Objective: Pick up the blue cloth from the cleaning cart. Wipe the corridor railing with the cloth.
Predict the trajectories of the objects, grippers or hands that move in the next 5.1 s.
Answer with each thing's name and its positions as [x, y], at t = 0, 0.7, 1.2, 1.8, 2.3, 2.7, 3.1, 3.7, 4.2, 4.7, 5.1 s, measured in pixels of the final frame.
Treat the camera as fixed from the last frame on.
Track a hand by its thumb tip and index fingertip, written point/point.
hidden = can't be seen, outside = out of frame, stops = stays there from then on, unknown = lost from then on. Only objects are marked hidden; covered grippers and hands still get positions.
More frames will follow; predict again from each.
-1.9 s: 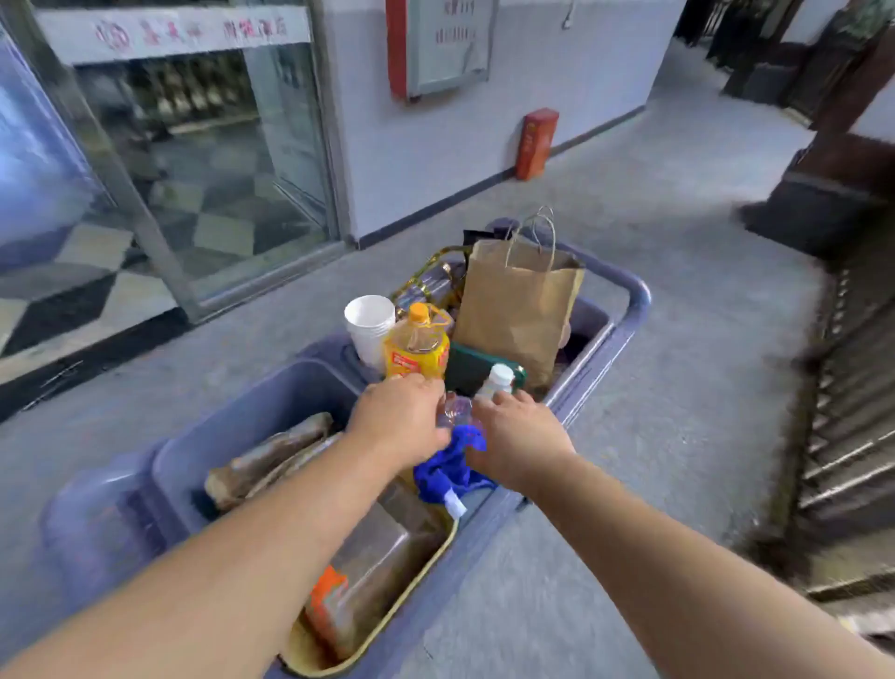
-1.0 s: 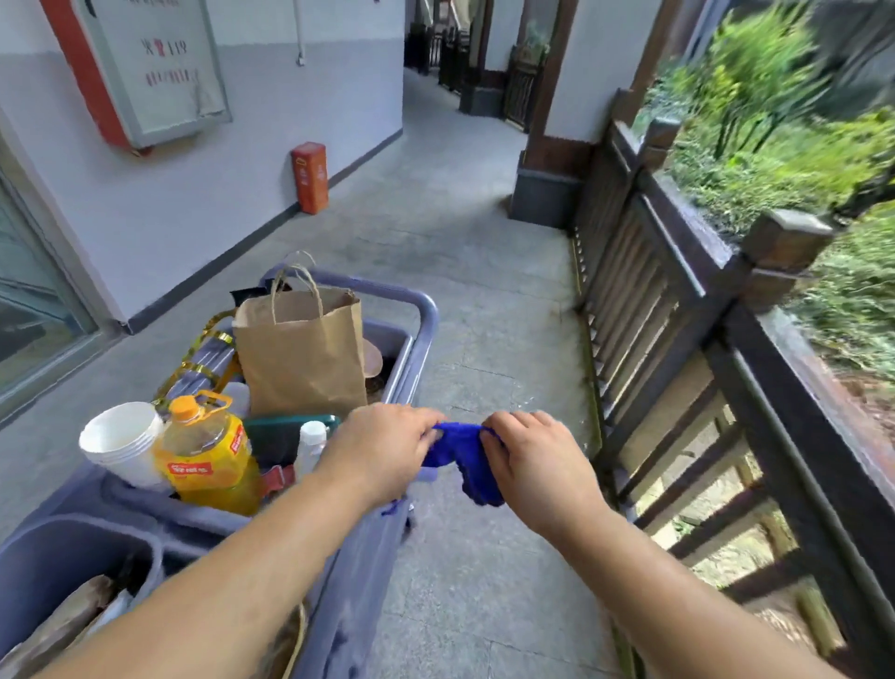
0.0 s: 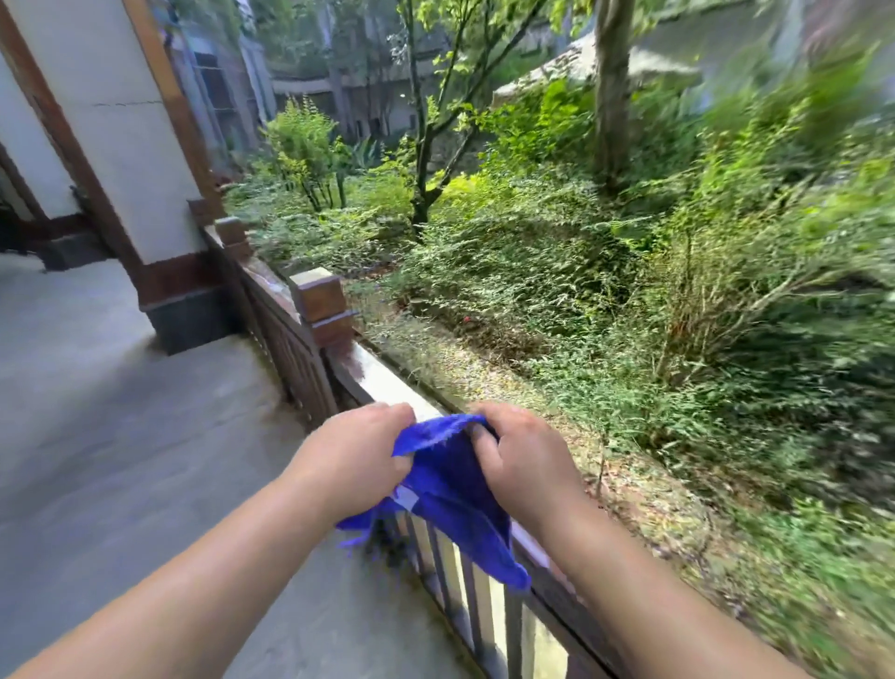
blue cloth: [447, 483] [646, 505] outside outside outside [615, 584] [550, 547] [604, 586] outside [604, 595] [468, 472]
left hand: [411, 451]/[405, 433] [594, 438]/[586, 425] outside outside [694, 642]/[687, 640] [593, 548]/[591, 552] [528, 521]/[531, 529] [588, 570]/[591, 580] outside [572, 582]/[580, 590] [450, 456]/[464, 463]
right hand: [473, 425]/[473, 431] [770, 487]/[765, 503] outside outside outside [614, 658]/[698, 610] [549, 602]/[619, 550] outside outside [622, 673]/[687, 614] [502, 536]/[541, 485]

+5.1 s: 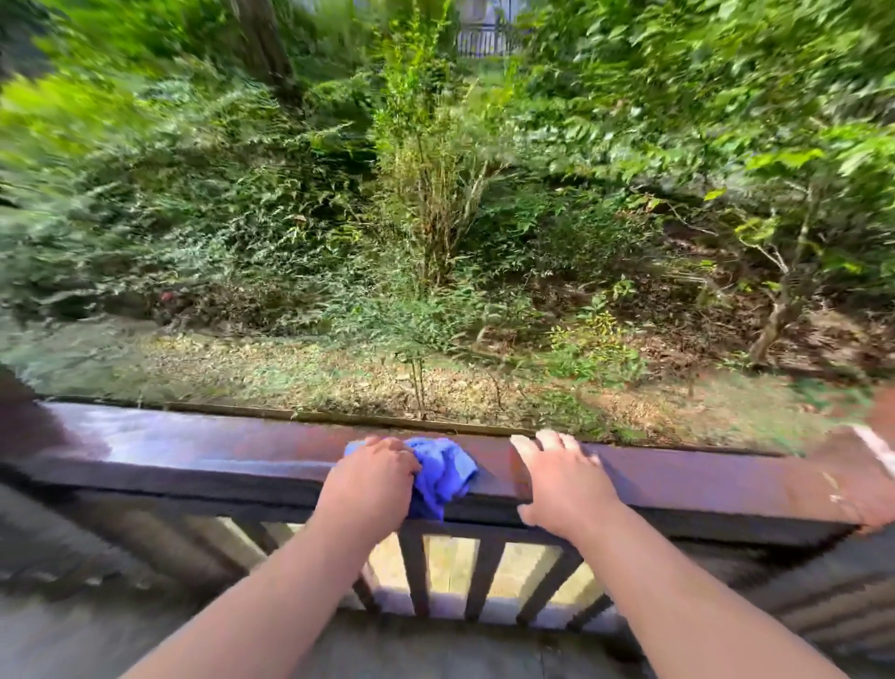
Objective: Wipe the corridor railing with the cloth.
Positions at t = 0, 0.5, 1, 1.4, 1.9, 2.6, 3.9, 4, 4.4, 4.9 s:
blue cloth: [436, 472] [338, 465] [341, 466] [254, 455] [90, 435] outside outside outside outside outside
left hand: [405, 470]/[420, 466] [303, 463]/[322, 462] [303, 464]/[321, 462] [212, 454]/[237, 457] [40, 436]/[75, 433] outside outside outside outside outside
right hand: [521, 509]/[517, 430] [485, 508]/[495, 429] [370, 503]/[380, 425] [273, 488]/[293, 427] [159, 488]/[189, 417] outside outside outside outside outside

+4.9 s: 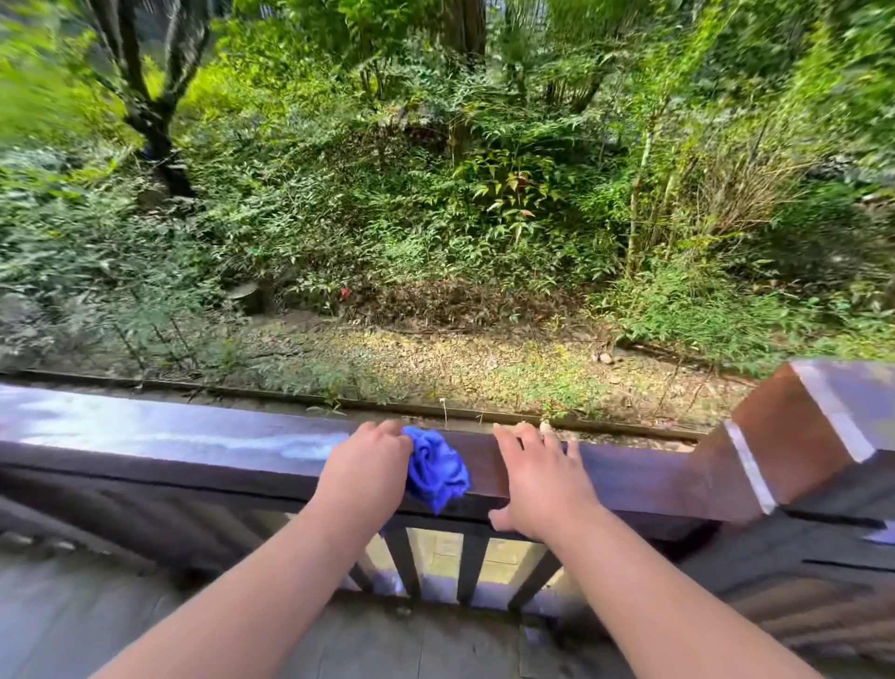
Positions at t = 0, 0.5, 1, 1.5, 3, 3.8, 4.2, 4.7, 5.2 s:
blue cloth: [432, 468] [422, 466] [254, 447] [172, 442] [148, 432] outside outside [149, 426] [40, 421]
left hand: [383, 460]/[401, 460] [378, 457]/[397, 455] [200, 441]/[229, 437] [114, 440]/[153, 433] [103, 430]/[121, 430] outside outside [124, 424]/[152, 425] outside/[21, 418]
right hand: [490, 518]/[500, 424] [439, 505]/[443, 425] [296, 490]/[317, 409] [215, 477]/[244, 403] [149, 474]/[202, 394] [60, 458]/[97, 387] [78, 456]/[129, 382] [125, 470]/[185, 394] [42, 467]/[92, 392]

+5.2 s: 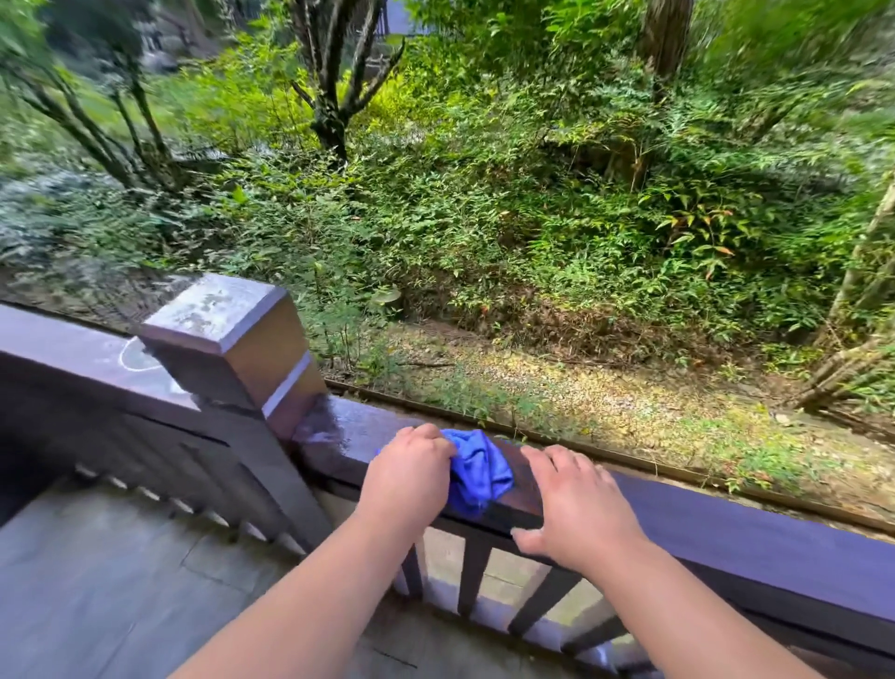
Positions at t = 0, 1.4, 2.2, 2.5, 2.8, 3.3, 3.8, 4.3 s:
blue cloth: [475, 469] [707, 539] outside outside outside outside outside outside
left hand: [435, 460]/[449, 461] [671, 528]/[676, 535] outside outside outside outside outside outside
right hand: [509, 531]/[525, 444] [778, 603]/[811, 514] outside outside outside outside outside outside

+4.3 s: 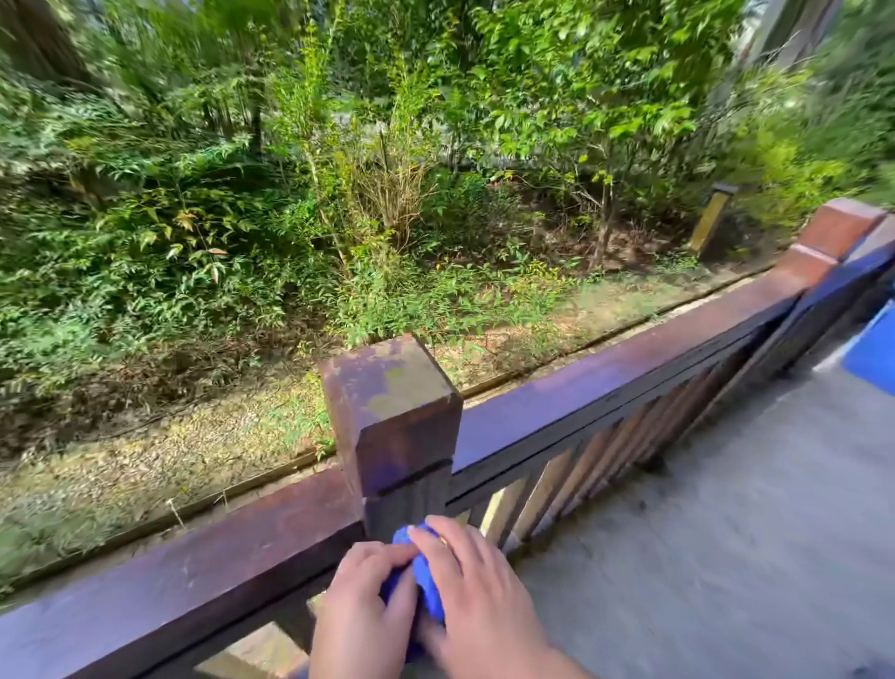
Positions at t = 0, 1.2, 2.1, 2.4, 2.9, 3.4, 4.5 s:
blue cloth: [418, 571] [624, 371] [732, 310] [767, 294] [745, 301] [604, 372] [623, 270]
left hand: [414, 589]/[426, 563] [620, 364]/[616, 365] [721, 303]/[718, 306] [758, 286]/[753, 290] [735, 296]/[729, 297] [594, 372]/[588, 371] [615, 252]/[609, 248]
right hand: [420, 635]/[409, 540] [646, 378]/[632, 342] [753, 322]/[736, 286] [781, 309]/[761, 283] [748, 319]/[718, 289] [617, 394]/[582, 360] [628, 299]/[602, 234]

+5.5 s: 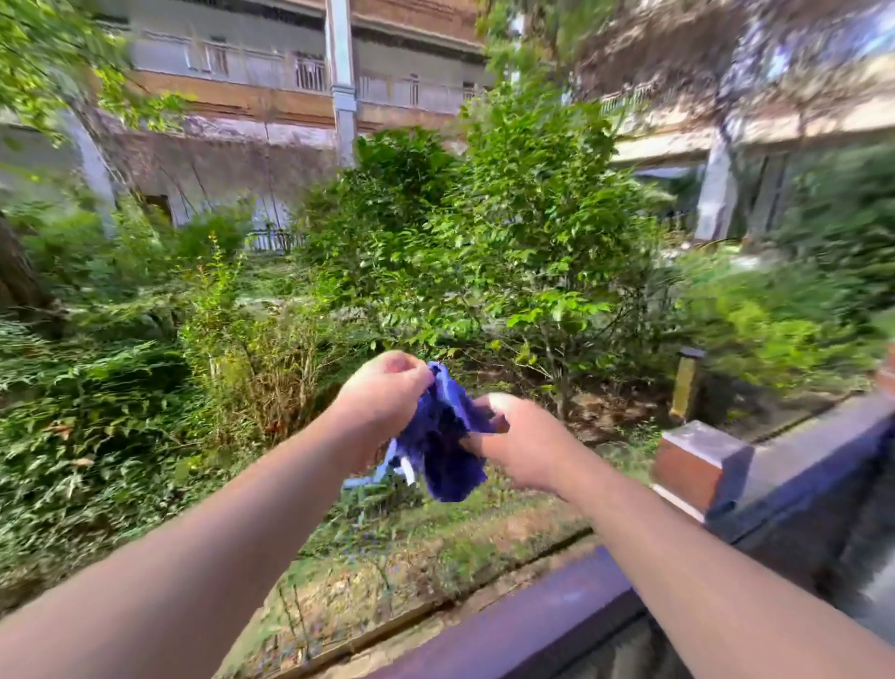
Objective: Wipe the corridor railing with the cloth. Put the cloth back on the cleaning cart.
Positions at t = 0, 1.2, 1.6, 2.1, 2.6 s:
blue cloth: [442, 437] outside outside hidden hidden
left hand: [427, 373]/[427, 385] outside outside unknown
right hand: [461, 440]/[466, 427] outside outside unknown

